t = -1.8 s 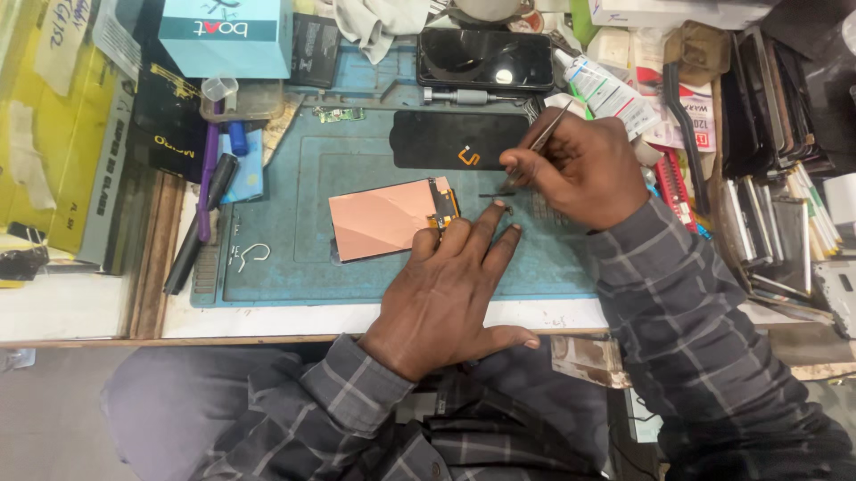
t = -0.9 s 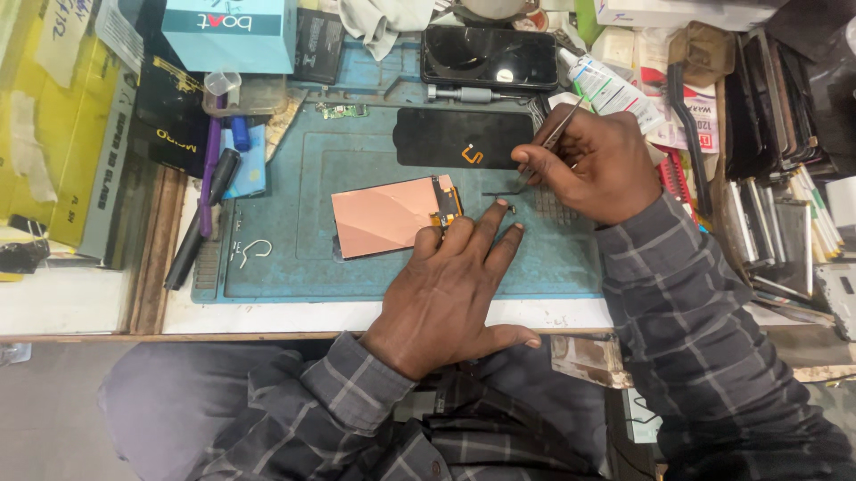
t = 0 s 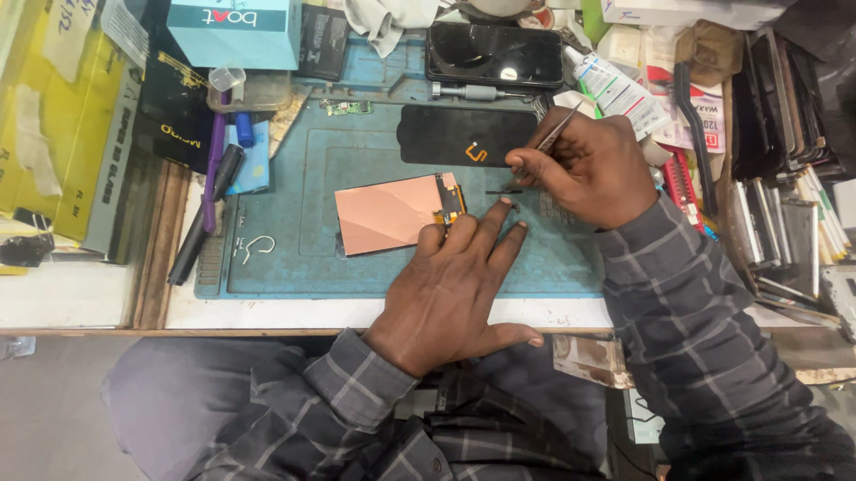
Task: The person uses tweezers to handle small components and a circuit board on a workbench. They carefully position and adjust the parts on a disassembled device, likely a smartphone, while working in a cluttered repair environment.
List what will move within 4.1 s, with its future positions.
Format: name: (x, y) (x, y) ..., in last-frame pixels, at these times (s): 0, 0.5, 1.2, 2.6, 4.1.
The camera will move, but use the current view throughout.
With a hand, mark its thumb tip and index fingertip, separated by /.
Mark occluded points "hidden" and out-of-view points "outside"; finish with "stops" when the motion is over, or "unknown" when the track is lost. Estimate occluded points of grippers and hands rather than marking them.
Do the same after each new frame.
metal tweezers: (548, 139) (530, 156) (532, 155) (507, 162) (534, 116)
left hand: (543, 347)/(512, 224) (544, 347)/(513, 223) (544, 344)/(511, 222) (454, 253)/(420, 170) (456, 256)/(420, 165)
right hand: (514, 156)/(532, 162) (504, 164)/(516, 166) (504, 165)/(515, 166) (486, 183)/(502, 160) (529, 134)/(525, 83)

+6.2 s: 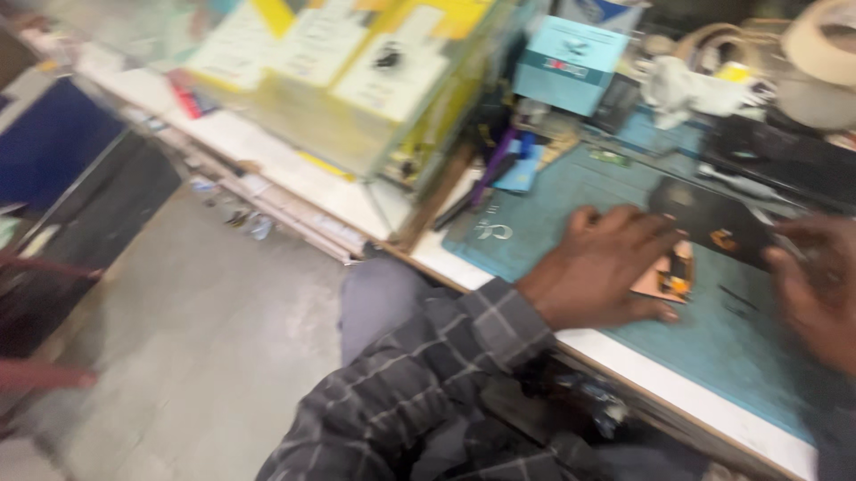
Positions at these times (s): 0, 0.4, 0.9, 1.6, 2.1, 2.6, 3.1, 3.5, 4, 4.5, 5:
metal tweezers: (800, 257) (761, 258) (741, 282) (740, 285) (740, 286) (742, 283) (741, 285) (740, 287) (761, 271) (781, 254) (761, 277)
copper-backed phone display panel: (639, 261) (618, 262) stops
left hand: (668, 321)/(675, 232) (660, 323)/(661, 235) (663, 329)/(667, 235) (661, 321)/(674, 238) (656, 324)/(670, 239) (657, 325)/(671, 240) (658, 324)/(670, 239) (658, 324)/(668, 239) (657, 321)/(668, 239) (652, 317)/(668, 237) (643, 298)/(665, 235)
right hand: (776, 265)/(791, 242) (751, 266)/(757, 234) (725, 292)/(732, 275) (727, 293)/(732, 280) (728, 293)/(735, 283) (731, 292)/(739, 281) (730, 292)/(735, 284) (731, 294)/(736, 283) (746, 276)/(757, 266) (790, 253)/(806, 241) (763, 280)/(769, 268)

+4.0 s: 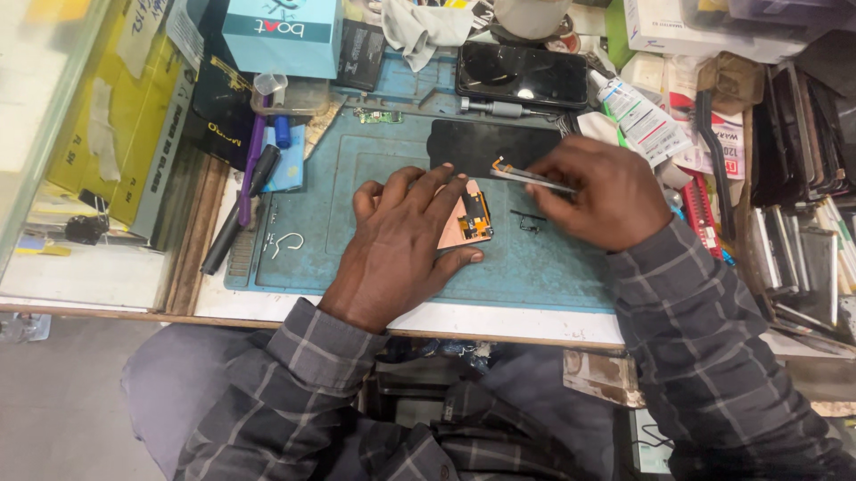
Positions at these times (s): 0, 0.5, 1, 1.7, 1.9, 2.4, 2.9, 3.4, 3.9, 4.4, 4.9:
metal tweezers: (542, 182) (549, 162) (540, 189) (531, 206) (531, 205) (520, 219) (516, 221) (522, 215) (524, 212) (506, 222) (510, 218)
left hand: (479, 261)/(460, 181) (474, 259)/(459, 180) (461, 244)/(456, 178) (456, 243)/(455, 190) (456, 242)/(456, 191) (456, 243)/(457, 200) (452, 238)/(457, 202) stops
right hand: (532, 190)/(538, 178) (554, 159)/(562, 144) (541, 192)/(543, 178) (530, 208)/(537, 196) (528, 206)/(537, 195) (515, 226)/(526, 212) (512, 226)/(518, 216) (515, 220)/(521, 214) stops

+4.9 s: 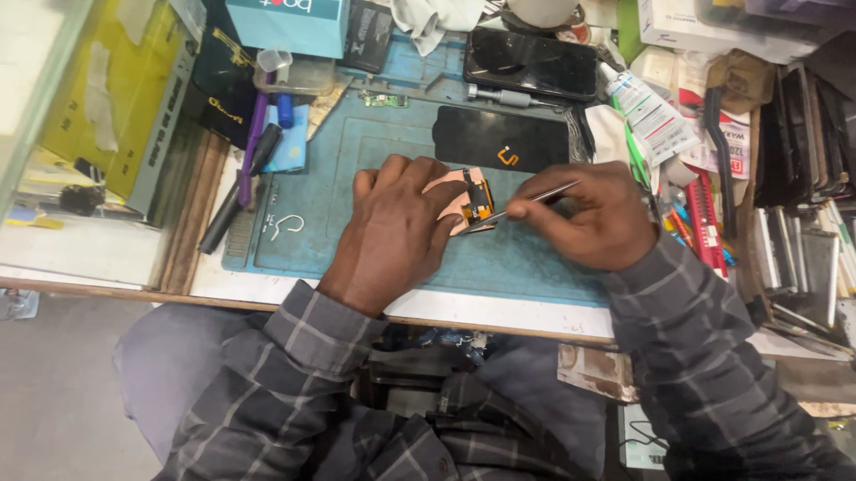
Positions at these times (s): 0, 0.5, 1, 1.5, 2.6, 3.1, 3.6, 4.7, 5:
metal tweezers: (519, 208) (529, 209) (514, 214) (507, 222) (512, 220) (521, 215) (523, 211) (517, 228) (510, 231)
left hand: (456, 224)/(466, 189) (430, 217)/(455, 192) (422, 235)/(450, 199) (422, 236)/(449, 198) (425, 236)/(450, 198) (426, 235)/(451, 197) (426, 236)/(451, 198) (423, 238)/(422, 199) (423, 238)/(420, 200)
right hand: (522, 207)/(524, 202) (519, 213)/(522, 205) (509, 221)/(508, 212) (506, 224)/(503, 218) (507, 227)/(507, 218) (512, 222)/(513, 214) (515, 220)/(514, 211) (506, 242)/(484, 221) (502, 244)/(483, 232)

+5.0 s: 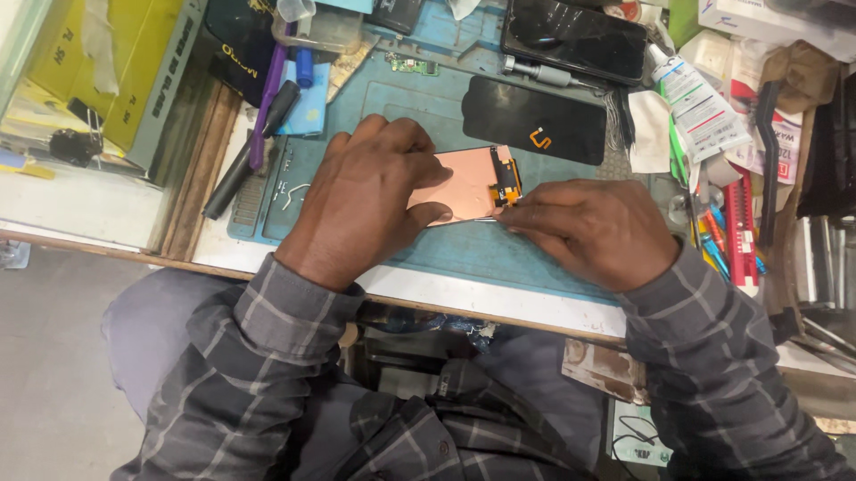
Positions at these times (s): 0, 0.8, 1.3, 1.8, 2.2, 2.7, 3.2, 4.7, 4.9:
metal tweezers: (535, 220) (532, 222) (528, 222) (519, 225) (517, 223) (501, 227) (511, 223) (566, 192) (566, 194)
left hand: (441, 220)/(443, 180) (441, 217)/(441, 177) (441, 217)/(440, 176) (434, 217)/(438, 177) (407, 212)/(413, 179) (407, 209)/(414, 178) (422, 212)/(416, 165) (432, 236)/(431, 178) (433, 234)/(431, 177)
right hand: (525, 234)/(506, 219) (516, 234)/(504, 220) (516, 233)/(502, 219) (507, 236)/(496, 224) (505, 236)/(492, 221) (489, 240)/(477, 224) (497, 225)/(488, 208) (555, 202)/(551, 187) (556, 206)/(555, 188)

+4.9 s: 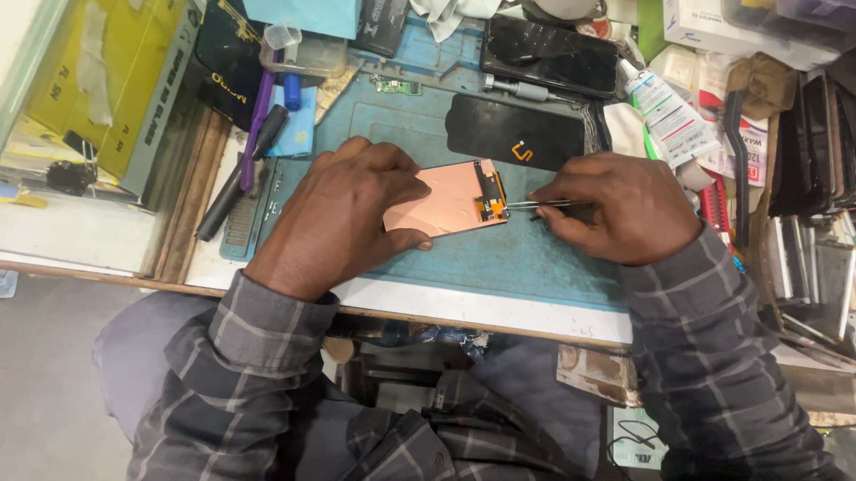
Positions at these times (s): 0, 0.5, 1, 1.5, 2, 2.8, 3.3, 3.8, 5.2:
metal tweezers: (551, 204) (550, 205) (546, 218) (526, 226) (537, 233) (531, 221) (568, 223) (574, 227) (574, 227)
copper-backed phone display panel: (444, 200) (443, 201) (442, 199) (439, 202) (441, 200) (459, 196) (463, 203) stops
left hand: (425, 247)/(422, 192) (426, 250)/(422, 192) (427, 252)/(421, 192) (427, 255)/(431, 199) (428, 254)/(431, 199) (440, 243)/(445, 197) stops
right hand: (542, 216)/(540, 199) (541, 216)/(543, 200) (529, 221)/(523, 198) (508, 213)/(515, 199) (517, 234)/(536, 223) (524, 230)/(549, 224) (565, 229)/(591, 212) outside outside

